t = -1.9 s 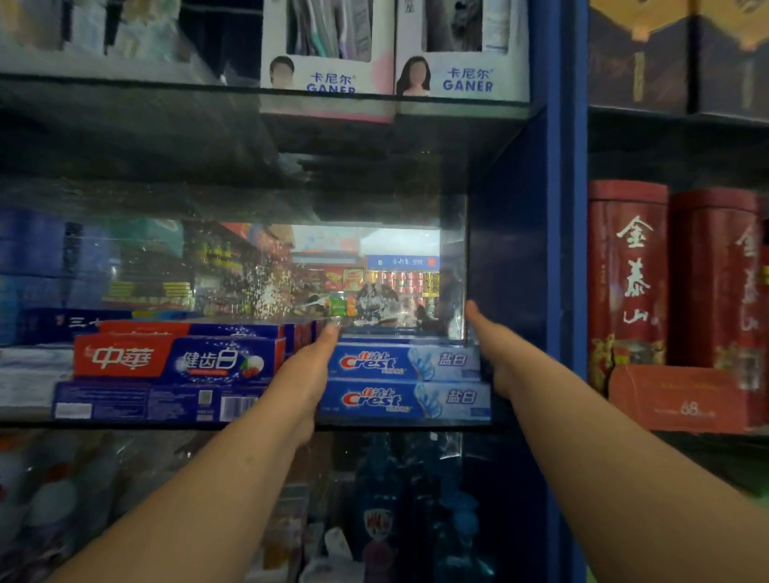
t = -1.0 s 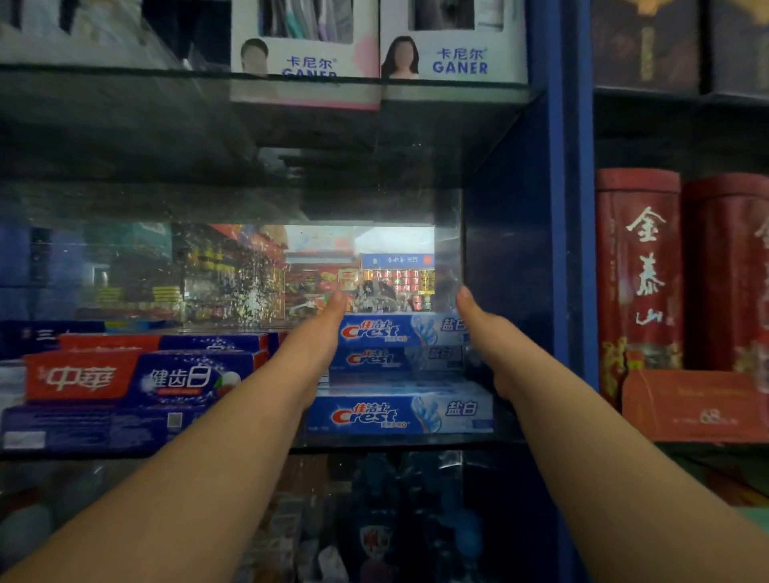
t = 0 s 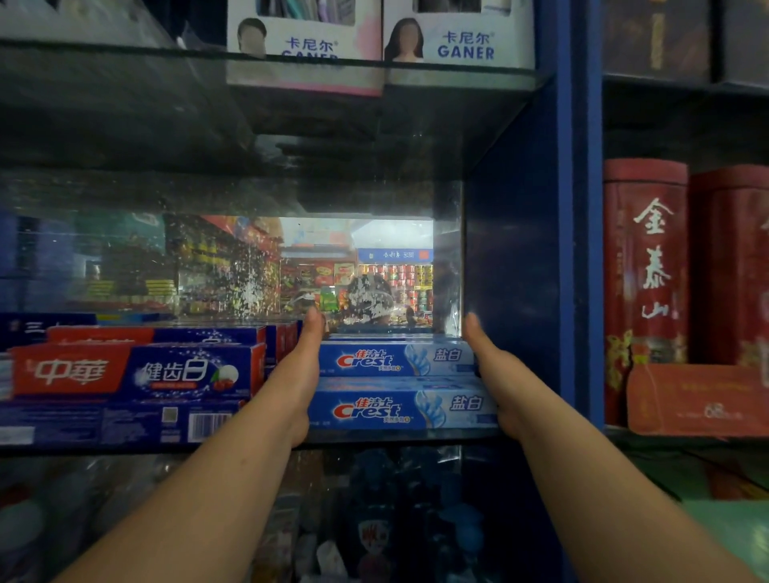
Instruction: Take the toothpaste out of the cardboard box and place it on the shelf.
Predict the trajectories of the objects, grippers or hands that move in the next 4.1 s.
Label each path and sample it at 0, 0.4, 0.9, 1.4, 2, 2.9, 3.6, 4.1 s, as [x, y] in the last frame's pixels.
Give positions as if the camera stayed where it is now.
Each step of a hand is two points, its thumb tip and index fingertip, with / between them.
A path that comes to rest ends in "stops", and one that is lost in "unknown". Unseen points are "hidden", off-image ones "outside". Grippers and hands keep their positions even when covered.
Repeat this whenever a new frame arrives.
blue Crest toothpaste box: [402, 409] [392, 398] [393, 312] hidden hidden hidden [397, 325] [394, 326]
left hand: [326, 305]/[355, 352] [301, 300]/[333, 326] [321, 222]/[348, 264] [320, 256]/[327, 289] [333, 311]/[350, 345] [331, 320]/[335, 349] [335, 250]/[348, 297] [327, 333]/[347, 345]
right hand: [468, 306]/[451, 348] [458, 345]/[477, 333] [449, 271]/[473, 262] [440, 298]/[450, 312] [439, 314]/[440, 349] [439, 349]/[461, 345] [435, 276]/[451, 300] [453, 330]/[441, 337]

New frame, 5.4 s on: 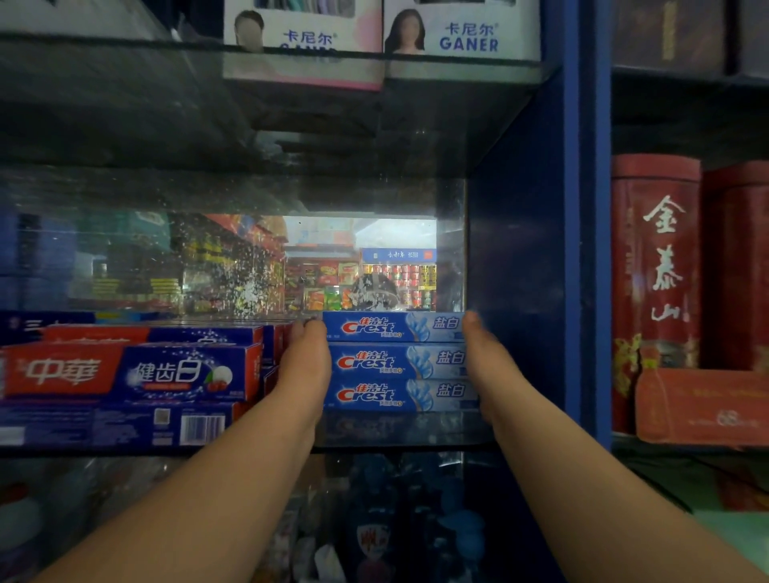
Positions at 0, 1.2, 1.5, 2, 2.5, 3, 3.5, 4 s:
blue Crest toothpaste box: [394, 327] [377, 326] stops
blue Crest toothpaste box: [398, 361] [368, 360] stops
blue Crest toothpaste box: [400, 396] [363, 395] stops
red and blue Zhonghua toothpaste box: [126, 371] [148, 369] [158, 368] [173, 355] [200, 340] [160, 394] [165, 374] [169, 354]
red and blue Zhonghua toothpaste box: [114, 427] [114, 427] [114, 427] [134, 423] [130, 424] [76, 507] [140, 401] [177, 401]
left hand: [321, 322]/[334, 327] [1, 412]/outside [36, 436]/[18, 377] [41, 460]/[12, 431] [22, 451]/[16, 404] outside outside [52, 368]/[46, 294]
right hand: [466, 301]/[452, 328] [196, 374]/[239, 332] [198, 369]/[235, 332] [246, 351]/[263, 328] [263, 347]/[273, 331] [217, 375]/[238, 355] [262, 327]/[244, 351] [207, 355]/[247, 314]

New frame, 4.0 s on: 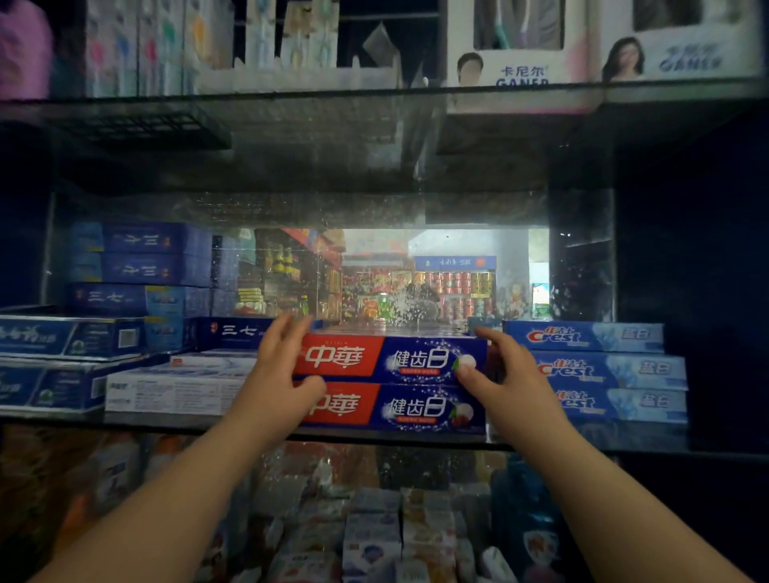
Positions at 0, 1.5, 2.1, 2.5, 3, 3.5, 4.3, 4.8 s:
red and blue Zhonghua toothpaste box: [390, 358] [404, 294] [400, 276] [393, 277] [393, 310] stops
red and blue Zhonghua toothpaste box: hidden [396, 343] [398, 310] [391, 312] hidden hidden hidden hidden
left hand: [323, 367]/[311, 305] [309, 295]/[336, 287] [315, 235]/[357, 267] [305, 237]/[343, 269] [301, 276]/[332, 294] [316, 280]/[352, 305] [350, 300]/[330, 301] [359, 405]/[346, 360]
right hand: [455, 360]/[472, 323] [495, 296]/[476, 296] [459, 261]/[443, 282] [441, 266]/[446, 270] [448, 294]/[452, 302] [455, 299]/[461, 298] [457, 294]/[479, 295] [442, 396]/[464, 372]

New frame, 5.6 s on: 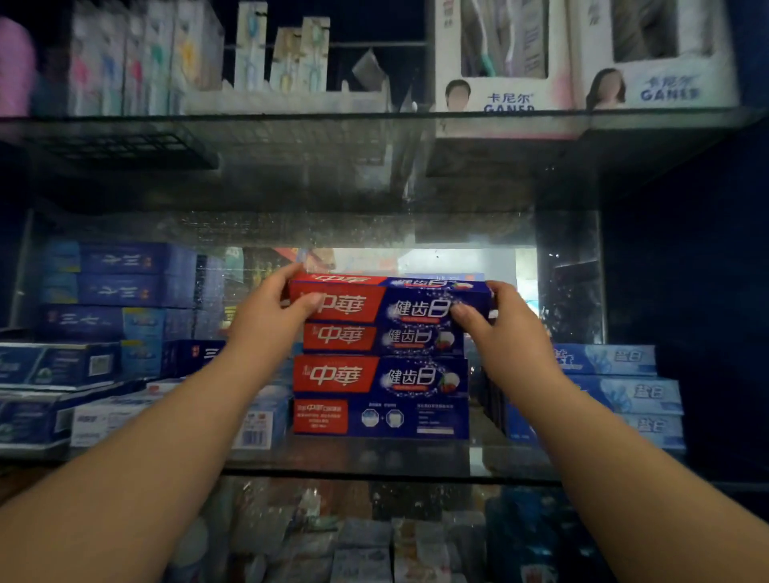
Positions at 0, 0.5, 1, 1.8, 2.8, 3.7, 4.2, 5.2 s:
red and blue Zhonghua toothpaste box: [392, 299] [381, 337] [381, 336] [384, 335] [382, 330] [382, 336] stops
red and blue Zhonghua toothpaste box: [381, 417] [381, 417] [381, 417] [381, 417] [384, 435] [379, 427] stops
left hand: [321, 291]/[303, 257] [320, 324]/[326, 332] [316, 318]/[323, 328] [380, 395]/[382, 302] [374, 390]/[392, 305] [378, 404]/[377, 342] [380, 427]/[378, 375] [326, 331]/[298, 340]
right hand: [457, 302]/[473, 282] [442, 324]/[449, 325] [446, 324]/[448, 333] [441, 418]/[453, 395] [446, 431]/[463, 425] [433, 416]/[463, 381] [434, 407]/[450, 366] [434, 361]/[469, 331]

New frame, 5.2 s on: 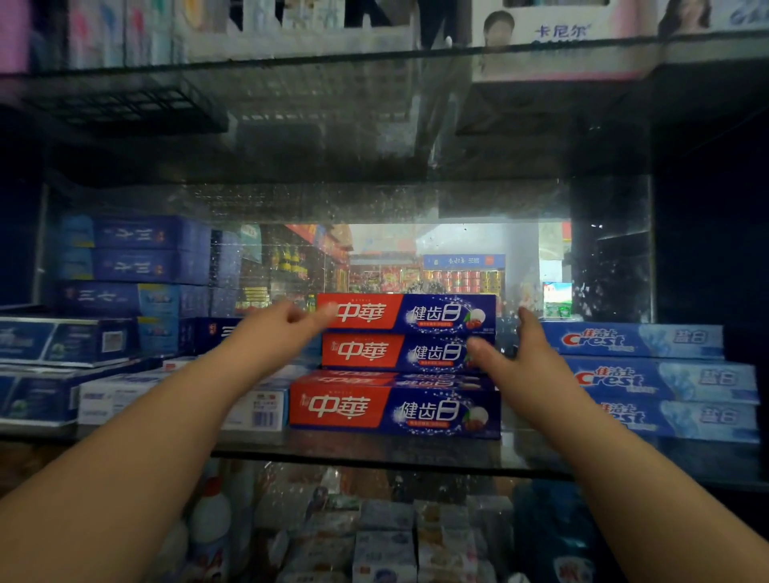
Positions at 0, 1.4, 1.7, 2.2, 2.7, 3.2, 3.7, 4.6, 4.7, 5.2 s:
red and blue Zhonghua toothpaste box: [406, 353] [414, 356] [408, 356] [411, 357] [412, 357] [417, 356] [418, 357] [374, 356] stops
red and blue Zhonghua toothpaste box: [394, 406] [394, 406] [411, 409] [412, 412] [414, 412] [423, 410] [426, 410] [327, 418] stops
white Lengsuanling toothpaste box: [144, 403] [144, 403] [144, 403] [144, 403] [144, 403] [144, 403] [144, 403] [144, 403] [144, 403] [169, 406]
left hand: [347, 305]/[317, 316] [337, 297]/[369, 338] [319, 297]/[360, 334] [342, 306]/[333, 309] [359, 310]/[329, 313] [351, 307]/[336, 320] [360, 318]/[320, 315] [106, 408]/[104, 365] [127, 405]/[124, 362] [149, 385]/[144, 339]
right hand: [468, 339]/[506, 307] [485, 346]/[482, 343] [493, 341]/[484, 343] [497, 336]/[468, 356] [507, 337]/[475, 368] [506, 338]/[474, 368] [490, 352]/[478, 360] [205, 418]/[230, 354] [202, 419]/[237, 366] [205, 420]/[227, 384]

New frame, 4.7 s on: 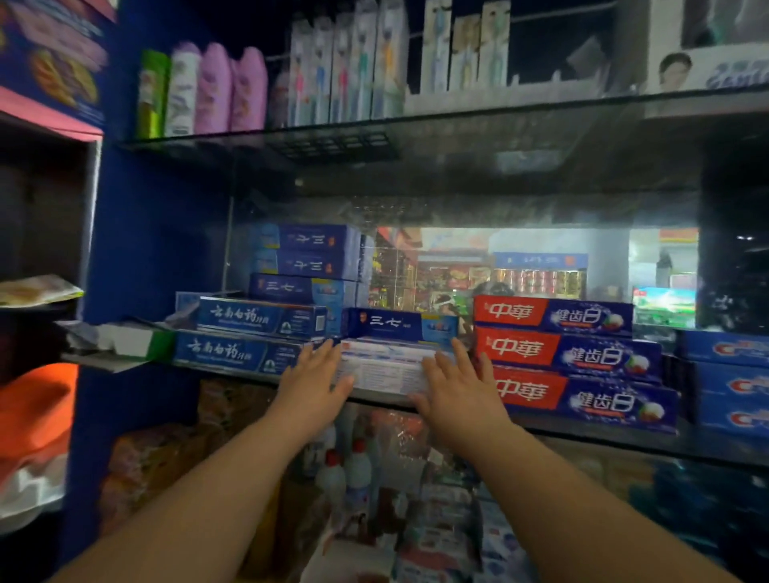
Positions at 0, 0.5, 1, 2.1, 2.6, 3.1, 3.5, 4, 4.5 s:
white Lengsuanling toothpaste box: [384, 373] [385, 374] [387, 366] [394, 336] [398, 319] [398, 322] [399, 324] [392, 334] [397, 332]
white Lengsuanling toothpaste box: [390, 349] [390, 349] hidden [399, 372] [397, 362] [394, 369] [404, 372] [402, 373] [395, 370]
left hand: [353, 370]/[339, 339] [361, 357]/[346, 323] [370, 387]/[375, 337] [355, 334]/[348, 321] [389, 361]/[383, 370] [381, 358]/[397, 337] [386, 356]/[403, 342] [385, 352]/[401, 337] [356, 351]/[345, 323]
right hand: [411, 385]/[422, 349] [412, 386]/[419, 362] [406, 379]/[420, 338] [430, 334]/[431, 330] [428, 315]/[432, 298] [428, 319]/[434, 308] [427, 323]/[436, 316] [419, 330]/[429, 324] [426, 333]/[459, 307]

